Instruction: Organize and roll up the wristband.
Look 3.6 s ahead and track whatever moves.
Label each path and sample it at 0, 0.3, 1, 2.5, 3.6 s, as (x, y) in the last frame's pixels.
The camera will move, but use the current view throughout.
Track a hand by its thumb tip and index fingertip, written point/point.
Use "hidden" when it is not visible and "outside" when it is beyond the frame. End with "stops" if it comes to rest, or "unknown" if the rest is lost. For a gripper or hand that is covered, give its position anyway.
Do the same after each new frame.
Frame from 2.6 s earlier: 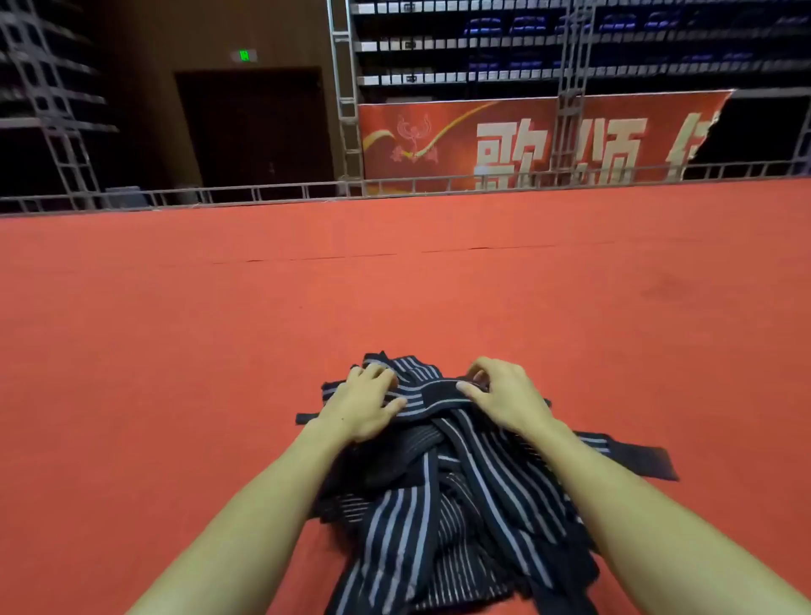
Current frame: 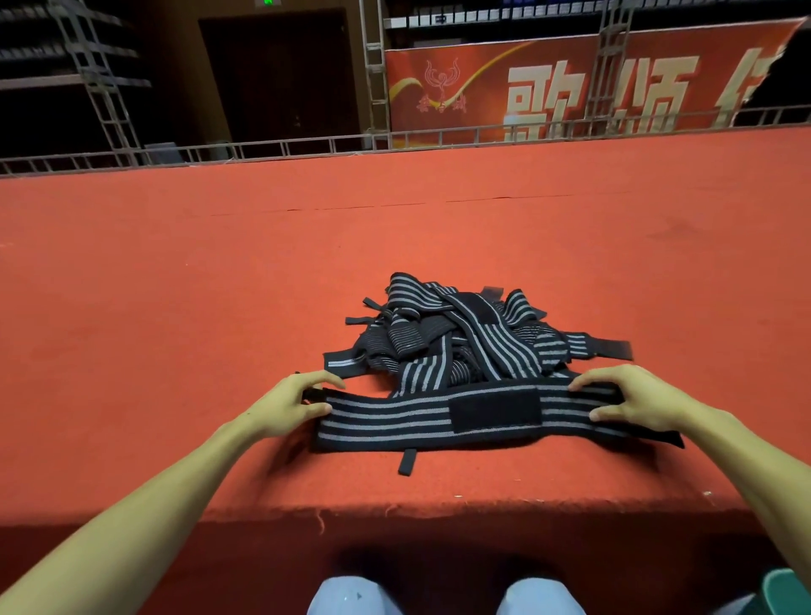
black wrist wrap with grey stripes: (471, 413) (461, 420) (418, 422) (472, 261) (586, 346)
left hand: (320, 396)/(329, 368) (300, 412)/(315, 409) (516, 431)/(536, 409) (440, 357)/(465, 291) (467, 304)/(458, 295)
right hand: (589, 423)/(568, 394) (587, 424)/(565, 398) (547, 398)/(544, 385) (512, 158)/(518, 96) (602, 265)/(607, 231)

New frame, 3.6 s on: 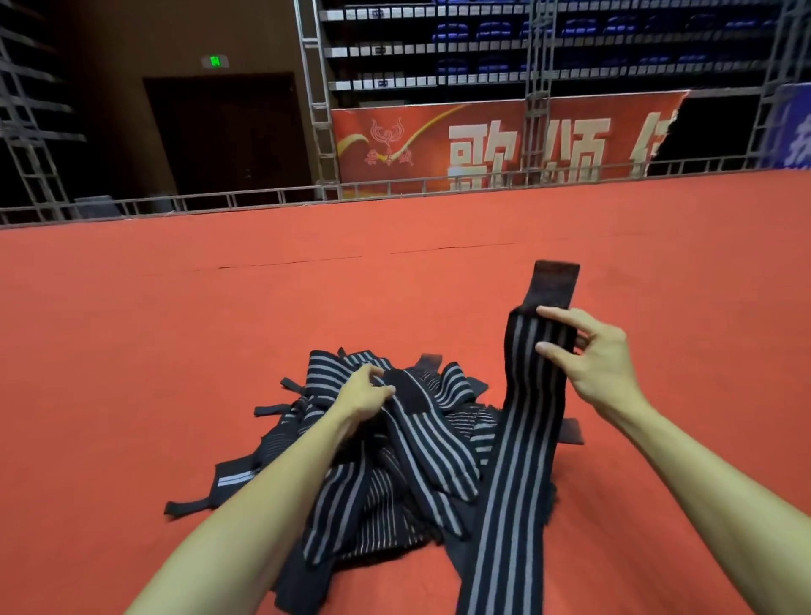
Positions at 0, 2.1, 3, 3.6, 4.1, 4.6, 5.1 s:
black wrist wrap with grey stripes: (526, 450) (507, 475) (507, 496) (511, 491) (504, 475) (479, 373) (486, 267)
black wrist wrap with grey stripes: (412, 399) (236, 530) (185, 556) (186, 570) (159, 509) (199, 356) (297, 315)
left hand: (394, 389)/(385, 376) (197, 513)/(182, 475) (339, 530)/(348, 510) (272, 426)/(282, 425) (264, 396)/(297, 354) (193, 140)/(215, 100) (220, 55)/outside
right hand: (534, 346)/(535, 309) (476, 398)/(465, 361) (491, 418)/(482, 379) (493, 405)/(483, 365) (487, 353)/(474, 309) (490, 152)/(482, 50) (505, 62)/outside

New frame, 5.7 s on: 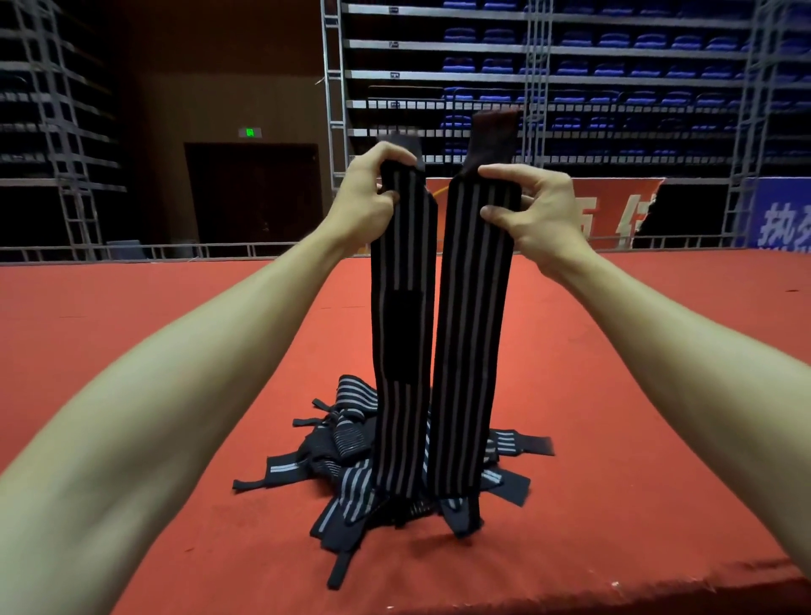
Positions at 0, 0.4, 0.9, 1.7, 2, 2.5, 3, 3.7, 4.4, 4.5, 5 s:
black wrist wrap with grey stripes: (470, 323) (455, 352) (458, 346) (460, 347) (443, 350) (429, 347) (433, 346) (427, 354) (426, 358) (426, 356) (425, 330)
black wrist wrap with grey stripes: (403, 330) (398, 320) (401, 352) (398, 349) (394, 357) (419, 347) (426, 346) (421, 354) (421, 358) (422, 356) (421, 330)
left hand: (393, 200)/(415, 167) (421, 200)/(393, 183) (394, 225)/(404, 201) (389, 219)/(401, 191) (407, 207)/(407, 182) (403, 211)/(404, 195) (411, 210)/(426, 188) (413, 221)/(412, 201) (432, 281)/(419, 215) (431, 316)/(427, 243) (425, 394)/(423, 322)
right hand: (483, 212)/(481, 169) (467, 224)/(465, 181) (469, 231)/(465, 189) (452, 219)/(447, 195) (440, 217)/(437, 195) (437, 214)/(439, 197) (438, 213)/(444, 199) (443, 219)/(431, 201) (440, 231)/(434, 207) (443, 228)/(437, 203) (440, 219)/(434, 193)

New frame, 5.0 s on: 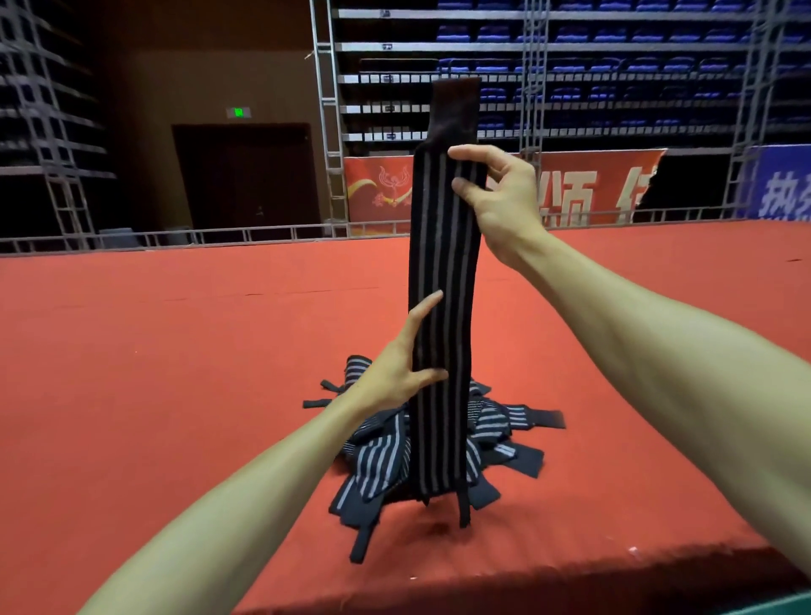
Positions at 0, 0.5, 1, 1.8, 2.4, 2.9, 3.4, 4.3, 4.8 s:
black wrist wrap with grey stripes: (442, 304) (433, 297) (432, 364) (432, 402) (426, 417) (421, 422) (415, 400) (404, 390) (405, 389)
black wrist wrap with grey stripes: (438, 304) (429, 296) (428, 364) (429, 402) (423, 417) (419, 422) (414, 400) (403, 391) (403, 389)
left hand: (443, 370)/(440, 297) (427, 423)/(428, 353) (441, 475)/(435, 398) (436, 478)/(436, 437) (410, 416)/(412, 412) (400, 330)/(395, 324) (402, 345)/(402, 336) (391, 345)/(390, 337) (392, 341)/(391, 338)
right hand: (456, 187)/(450, 158) (449, 190)/(444, 160) (434, 252)/(426, 226) (439, 311)/(436, 290) (431, 329)/(427, 310) (416, 360)/(410, 343) (416, 339)/(413, 334) (403, 343)/(402, 337) (402, 341)/(399, 333)

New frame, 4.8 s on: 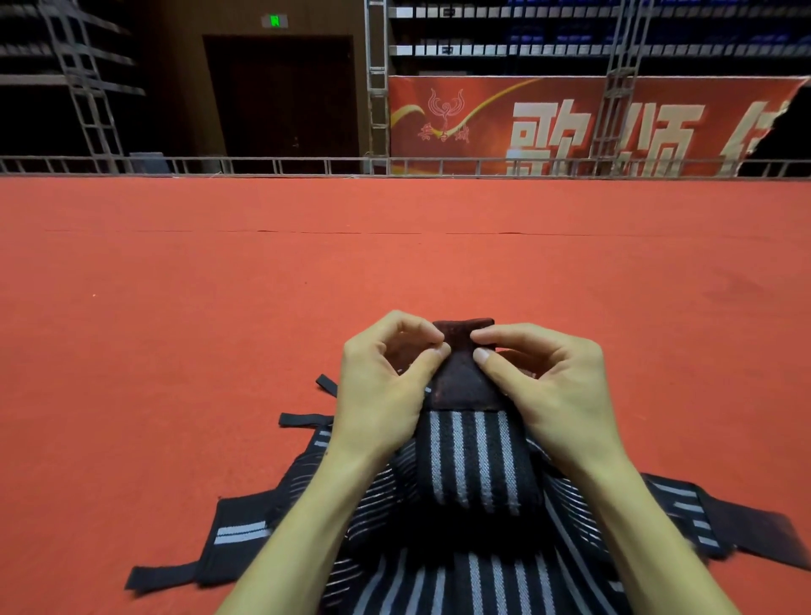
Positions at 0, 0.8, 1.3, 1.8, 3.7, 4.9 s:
black wrist wrap with grey stripes: (471, 476) (475, 483) (483, 479) (470, 477) (472, 447) (486, 426)
black wrist wrap with grey stripes: (468, 476) (471, 483) (479, 479) (467, 477) (470, 447) (484, 426)
left hand: (445, 348)/(445, 346) (449, 348)/(465, 337) (462, 344)/(464, 335) (461, 351)/(466, 338) (463, 342)/(458, 311) (478, 354)/(472, 307)
right hand: (471, 352)/(469, 338) (476, 348)/(481, 339) (483, 347)/(486, 336) (469, 351)/(475, 335) (469, 336)/(462, 326) (474, 366)/(482, 322)

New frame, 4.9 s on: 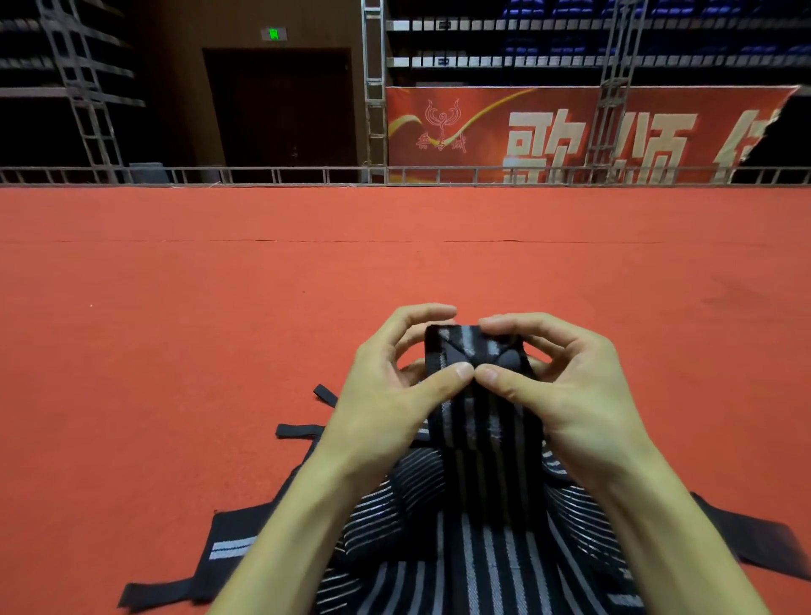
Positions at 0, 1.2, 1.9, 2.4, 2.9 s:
black wrist wrap with grey stripes: (484, 437) (486, 435) (485, 424) (479, 419) (478, 406)
black wrist wrap with grey stripes: (482, 437) (484, 435) (482, 425) (476, 419) (476, 406)
left hand: (475, 365)/(469, 318) (474, 358)/(463, 321) (475, 366)/(473, 314) (455, 361)/(464, 324) (464, 375)/(470, 320)
right hand: (471, 377)/(479, 333) (468, 361)/(479, 330) (462, 361)/(485, 324) (450, 383)/(470, 328) (488, 344)/(475, 319)

